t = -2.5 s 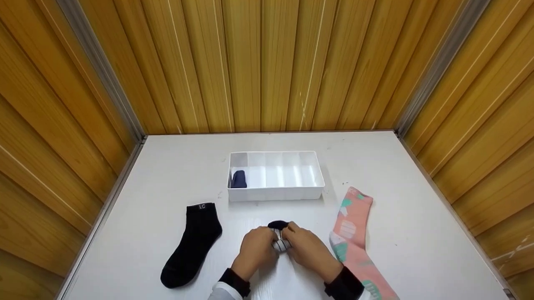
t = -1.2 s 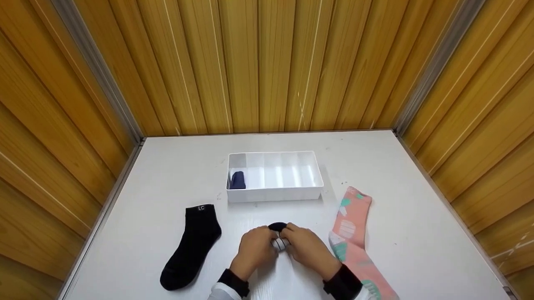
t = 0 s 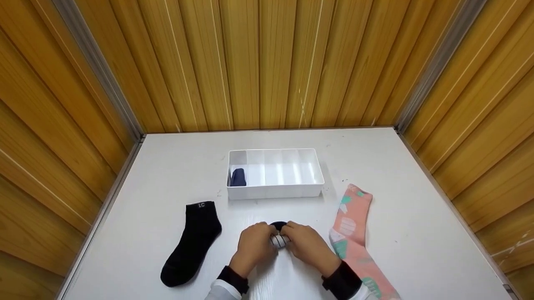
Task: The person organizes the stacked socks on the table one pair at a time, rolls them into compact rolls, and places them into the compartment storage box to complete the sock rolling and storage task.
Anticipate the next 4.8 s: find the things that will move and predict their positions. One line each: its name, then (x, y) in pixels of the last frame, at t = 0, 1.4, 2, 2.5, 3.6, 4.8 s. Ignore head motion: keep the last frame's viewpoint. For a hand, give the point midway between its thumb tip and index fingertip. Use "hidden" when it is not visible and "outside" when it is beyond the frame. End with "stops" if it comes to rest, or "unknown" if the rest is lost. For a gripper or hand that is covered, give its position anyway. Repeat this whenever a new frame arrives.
left hand: (280, 244) (279, 239) (279, 243) (280, 239) (279, 235) (222, 178)

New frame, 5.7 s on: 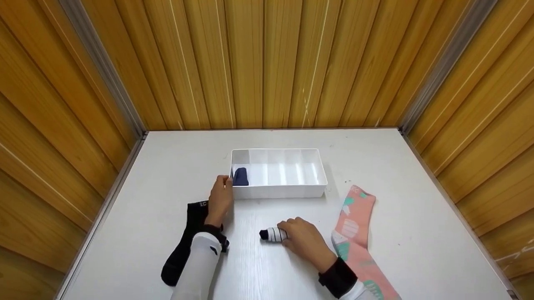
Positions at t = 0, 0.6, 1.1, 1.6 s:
white socks with black stripes: (277, 235) (278, 229) (284, 183) (271, 163)
right hand: (287, 238) (288, 234) (288, 190) (279, 166)

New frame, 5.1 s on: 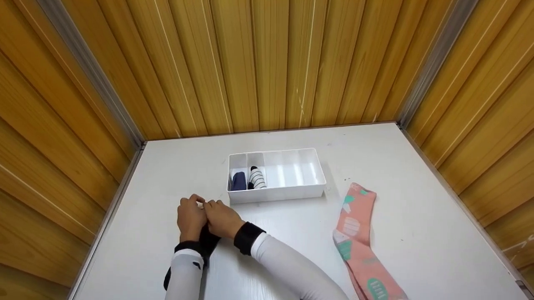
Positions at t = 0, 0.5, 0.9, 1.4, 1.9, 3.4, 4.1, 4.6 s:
black ankle socks: (206, 242) (204, 243) (207, 244) (222, 249) (218, 251) (239, 234) (262, 236) (268, 237)
left hand: (208, 208) (206, 214) (211, 218) (234, 223) (266, 235) (277, 255) (284, 268) (285, 275)
right hand: (211, 215) (216, 219) (222, 225) (246, 234) (275, 251) (286, 245) (293, 275) (291, 282)

